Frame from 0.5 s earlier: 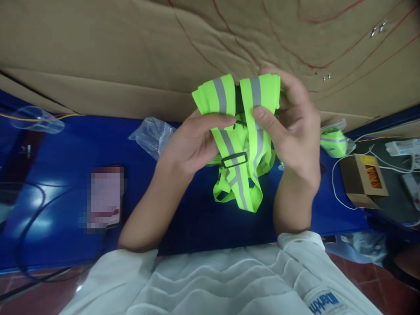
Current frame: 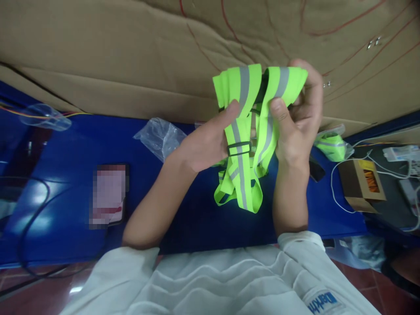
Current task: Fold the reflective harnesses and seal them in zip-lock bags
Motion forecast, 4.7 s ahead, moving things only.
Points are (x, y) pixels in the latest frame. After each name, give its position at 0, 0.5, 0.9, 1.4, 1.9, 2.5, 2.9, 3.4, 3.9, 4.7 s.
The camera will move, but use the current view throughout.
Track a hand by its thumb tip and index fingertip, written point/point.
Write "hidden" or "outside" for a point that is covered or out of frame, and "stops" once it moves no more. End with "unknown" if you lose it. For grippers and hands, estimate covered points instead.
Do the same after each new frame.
neon yellow reflective harness: (253, 123) (235, 140) (238, 128) (237, 130) (235, 119) (240, 117) (245, 110) (241, 104) (232, 108) (249, 123)
left hand: (247, 92)/(268, 110) (229, 106)/(231, 94) (236, 115)/(227, 83) (240, 114)/(246, 108) (234, 124)/(218, 58) (227, 139)/(229, 122) (242, 108)/(246, 98) (255, 121)/(246, 92) (242, 128)/(241, 114) (222, 71)/(255, 101)
right hand: (269, 105)/(291, 65) (259, 126)/(254, 103) (252, 120)/(257, 87) (251, 115)/(256, 88) (259, 130)/(257, 82) (261, 113)/(255, 92) (270, 95)/(264, 75) (261, 93)/(260, 74) (244, 103)/(251, 85) (250, 116)/(265, 91)

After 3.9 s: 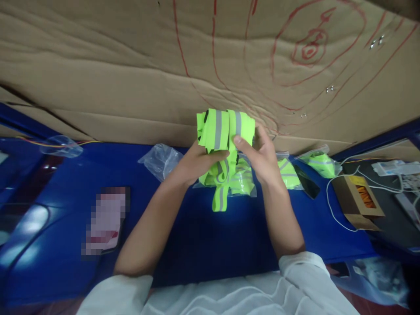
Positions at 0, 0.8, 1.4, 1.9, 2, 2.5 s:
neon yellow reflective harness: (225, 138) (239, 151) (227, 144) (241, 130) (244, 128) (237, 129)
left hand: (235, 154)/(233, 141) (215, 117)/(243, 133) (231, 160)/(216, 114) (240, 145)/(235, 127) (243, 147)/(241, 134) (237, 162)/(220, 106)
right hand: (234, 137)/(240, 121) (240, 145)/(250, 127) (231, 148)/(235, 120) (239, 137)/(259, 110) (241, 137)/(262, 112) (239, 136)/(242, 117)

